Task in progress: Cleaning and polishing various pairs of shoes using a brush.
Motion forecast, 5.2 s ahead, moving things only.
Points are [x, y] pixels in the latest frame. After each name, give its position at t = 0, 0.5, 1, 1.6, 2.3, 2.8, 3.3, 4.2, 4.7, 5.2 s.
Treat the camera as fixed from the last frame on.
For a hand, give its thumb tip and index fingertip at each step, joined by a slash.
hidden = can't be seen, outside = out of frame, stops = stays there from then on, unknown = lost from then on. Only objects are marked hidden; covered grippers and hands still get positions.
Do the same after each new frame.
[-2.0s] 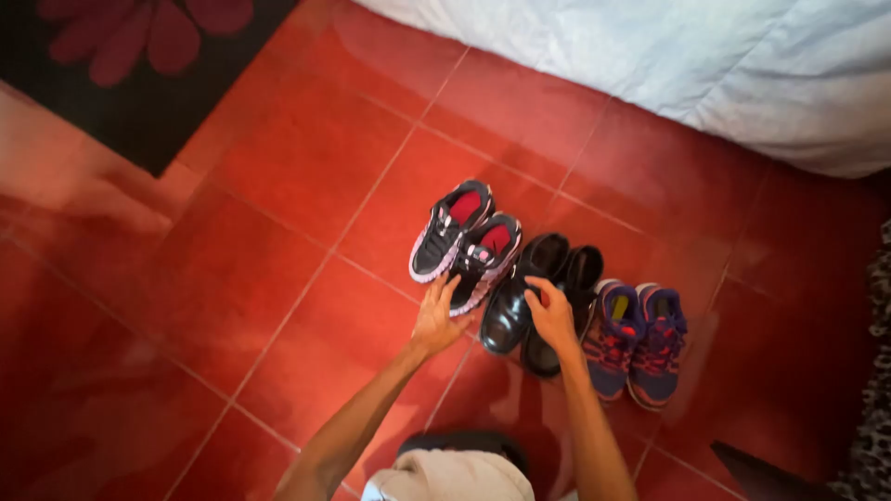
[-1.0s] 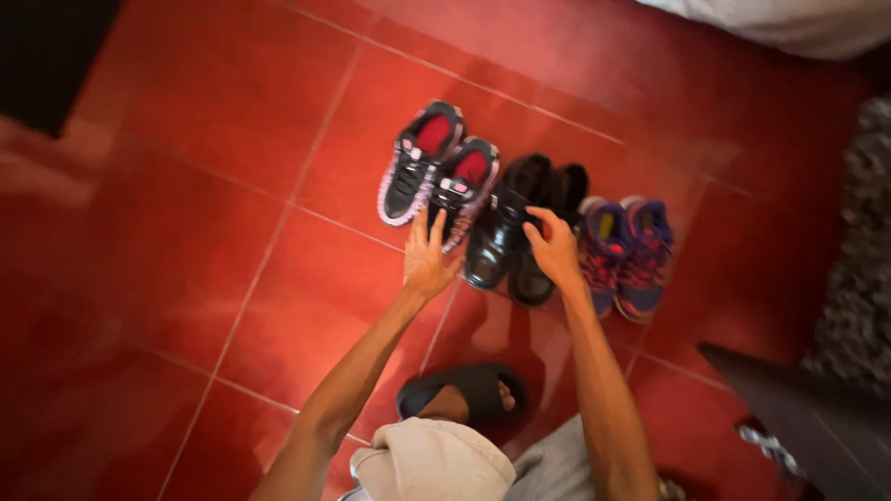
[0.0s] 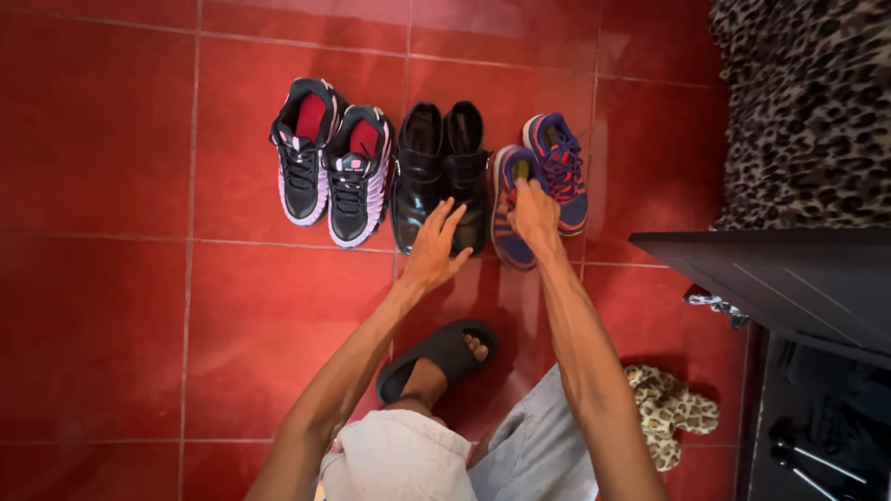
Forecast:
purple and coral running shoe: [514, 206] [510, 214] [620, 267] [540, 224] [528, 191] hidden hidden hidden hidden hidden
purple and coral running shoe: [560, 173] [560, 173] [560, 173] [560, 173] [540, 153] [569, 186] [861, 360] hidden hidden hidden
small red shoe brush with black bristles: hidden [552, 191] [644, 207] hidden hidden [582, 211] [870, 419] hidden hidden hidden
left hand: [469, 252]/[462, 206] [480, 212]/[473, 190] [548, 204]/[558, 167] [495, 183]/[483, 154] [548, 161]/[533, 124] [550, 180]/[535, 173] [782, 280]/[718, 250] unknown
right hand: [515, 213]/[518, 180] [528, 215]/[532, 180] [605, 236]/[612, 191] [510, 218]/[521, 197] [518, 200]/[527, 168] [568, 214]/[592, 190] [834, 393]/outside unknown

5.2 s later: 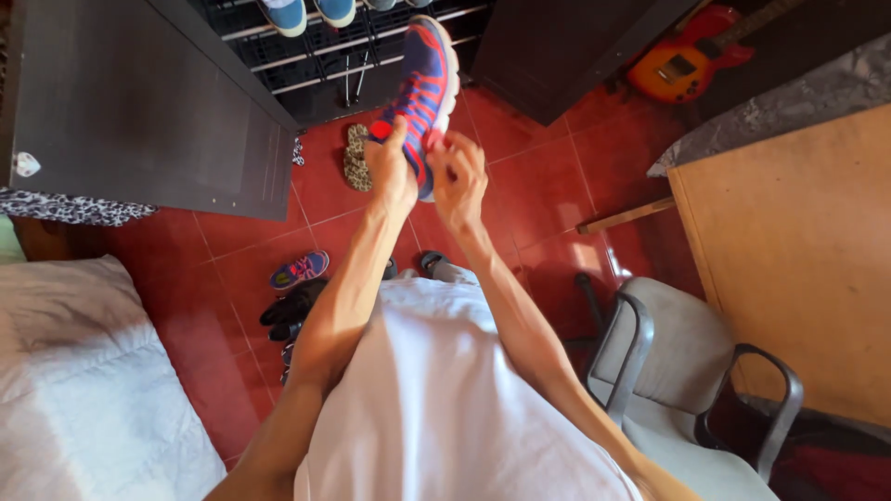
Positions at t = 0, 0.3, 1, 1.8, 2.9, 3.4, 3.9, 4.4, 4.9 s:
purple and coral running shoe: [422, 100] [392, 90] [387, 85] [420, 121] [411, 139] [398, 148] [409, 134] [405, 164] [402, 173]
small red shoe brush with black bristles: [436, 142] [433, 161] [435, 134] [446, 119] [509, 75] [442, 93] [403, 144] [428, 110] [497, 151]
left hand: [402, 116]/[407, 108] [366, 101]/[366, 87] [357, 95]/[365, 79] [428, 154]/[404, 137] [431, 189]/[416, 167] [430, 205]/[439, 185] [429, 201]/[442, 171] [431, 220]/[442, 198] [428, 231]/[407, 205]
right hand: [434, 155]/[436, 155] [442, 174]/[437, 179] [435, 145]/[438, 143] [448, 137]/[458, 123] [501, 87]/[509, 78] [462, 99]/[464, 98] [413, 166]/[411, 162] [438, 148]/[438, 144] [502, 144]/[503, 144]

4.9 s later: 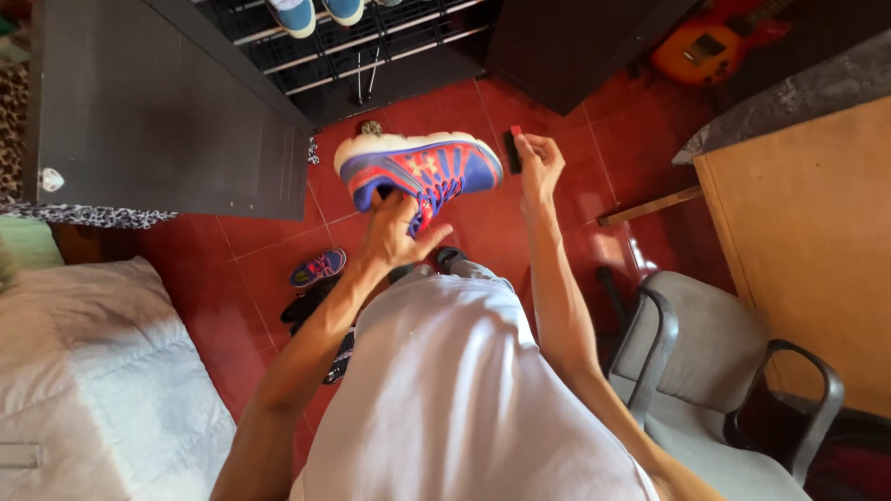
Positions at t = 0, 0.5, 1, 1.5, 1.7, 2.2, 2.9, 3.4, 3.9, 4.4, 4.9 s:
purple and coral running shoe: [418, 171] [457, 163] [448, 163] [435, 158] [438, 177] [442, 164] [421, 165] [430, 179] [434, 178] [454, 186] [453, 185]
small red shoe brush with black bristles: [514, 147] [506, 152] [499, 156] [435, 186] [435, 166] [480, 75] [486, 106] [488, 128] [460, 178] [495, 144] [491, 173]
left hand: [445, 229]/[423, 203] [454, 214]/[450, 204] [453, 175]/[452, 195] [400, 111]/[412, 156] [402, 119]/[425, 158] [451, 160]/[437, 163] [451, 187]/[442, 181] [449, 215]/[453, 206] [442, 225]/[442, 221] [442, 243]/[447, 236] [446, 243]/[456, 233]
right hand: [519, 140]/[520, 140] [474, 163]/[445, 161] [509, 157]/[504, 155] [449, 196]/[449, 184] [442, 186]/[435, 175] [487, 89]/[491, 77] [483, 123]/[481, 104] [493, 134]/[490, 122] [471, 187]/[467, 171] [504, 155]/[494, 149] [502, 171]/[499, 164]

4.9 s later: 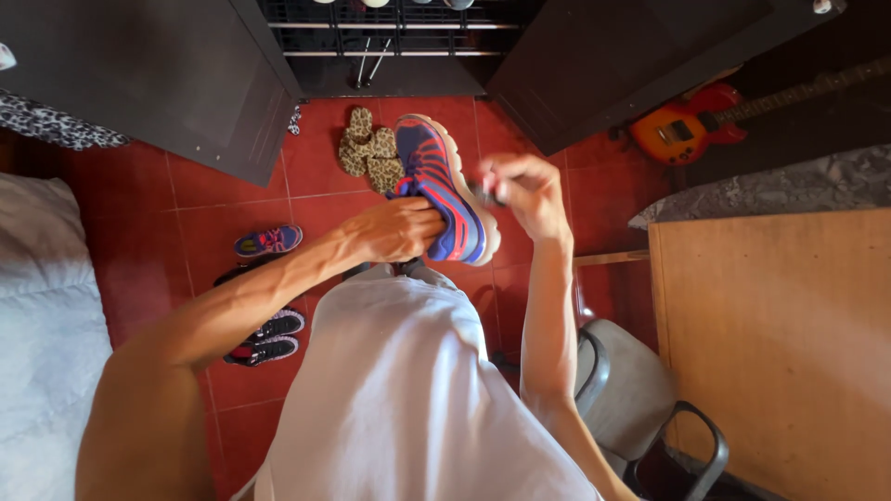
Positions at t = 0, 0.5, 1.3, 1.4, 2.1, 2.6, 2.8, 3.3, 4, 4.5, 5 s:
purple and coral running shoe: [441, 189] [441, 187] [404, 108] [402, 102] [454, 111] [435, 99] [458, 97] [432, 98] [419, 113] [412, 127] [403, 127]
small red shoe brush with black bristles: [487, 188] [517, 188] [492, 200] [500, 204] [512, 123] [427, 157] [457, 125] [462, 191] [494, 140] [479, 130] [477, 118]
left hand: [425, 246]/[436, 238] [450, 230]/[444, 222] [344, 100]/[373, 78] [318, 94]/[354, 72] [453, 159]/[446, 130] [396, 130]/[426, 126] [405, 126]/[434, 116] [368, 125]/[393, 123] [447, 175]/[433, 145] [422, 145]/[428, 147] [401, 159]/[419, 123]
right hand: [498, 188]/[497, 181] [531, 181]/[528, 168] [491, 203]/[498, 188] [501, 205]/[509, 193] [512, 129]/[524, 112] [436, 174]/[427, 158] [458, 147]/[457, 125] [474, 173]/[461, 157] [505, 142]/[515, 128] [472, 149]/[482, 129] [475, 137]/[481, 115]

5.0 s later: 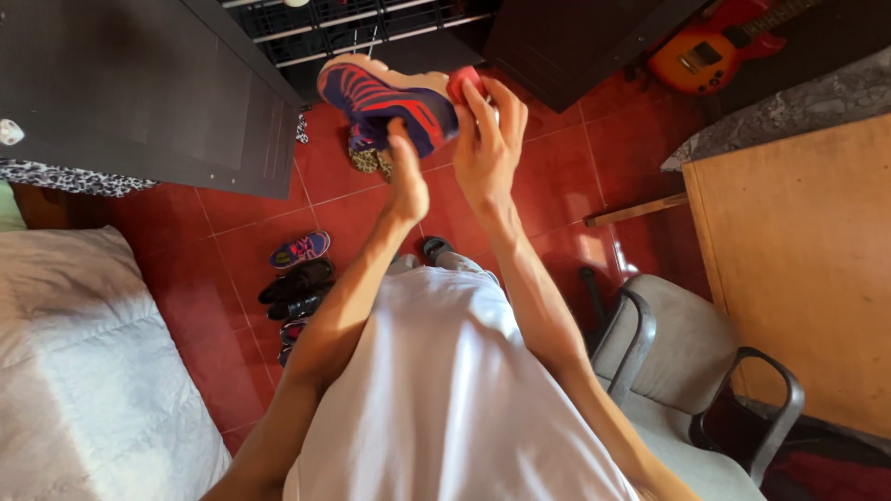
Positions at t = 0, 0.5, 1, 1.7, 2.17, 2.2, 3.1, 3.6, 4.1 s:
purple and coral running shoe: [390, 106] [403, 86] [417, 116] [401, 133] [405, 125] [407, 125] [399, 135] [413, 123] [411, 162]
small red shoe brush with black bristles: [464, 86] [467, 134] [462, 102] [475, 77] [394, 157] [378, 175] [457, 93] [393, 173] [453, 105]
left hand: [391, 141]/[408, 100] [356, 85]/[376, 78] [345, 133]/[385, 106] [331, 144]/[374, 120] [330, 140]/[370, 127] [332, 139]/[372, 131] [328, 149]/[368, 128] [346, 149]/[377, 148] [350, 171]/[388, 155]
right hand: [464, 107]/[467, 82] [464, 148]/[484, 128] [464, 118]/[460, 122] [478, 87]/[479, 92] [412, 176]/[413, 174] [395, 203]/[395, 196] [460, 102]/[463, 89] [370, 199]/[362, 165] [447, 122]/[446, 97]

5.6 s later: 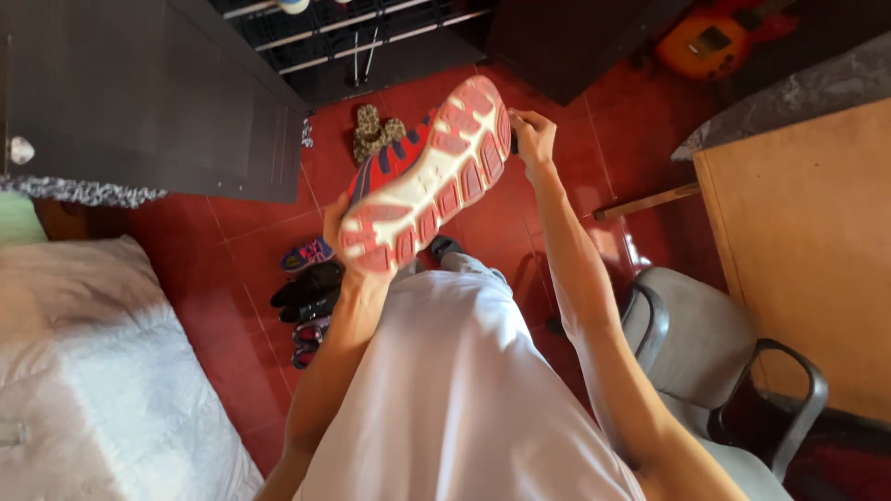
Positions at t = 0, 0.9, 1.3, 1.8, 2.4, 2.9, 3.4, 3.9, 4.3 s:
purple and coral running shoe: [425, 174] [416, 178] [412, 161] [422, 140] [440, 185] [418, 149] [441, 184] [436, 200] [439, 222]
small red shoe brush with black bristles: [514, 134] [453, 107] [512, 104] [384, 186] [523, 135] [448, 153] [471, 124] [470, 129] [467, 146]
left hand: [340, 193]/[383, 165] [359, 183]/[394, 170] [333, 186]/[376, 162] [381, 188]/[356, 165] [379, 209]/[390, 195] [428, 214]/[409, 207] [440, 255]/[414, 253] [430, 266]/[406, 268] [425, 286]/[405, 284]
right hand: [513, 112]/[507, 110] [441, 119]/[445, 112] [516, 82]/[513, 91] [371, 192]/[369, 179] [527, 112]/[518, 117] [449, 163]/[457, 148] [464, 134]/[470, 121] [466, 131]/[472, 121] [468, 127]/[454, 135]

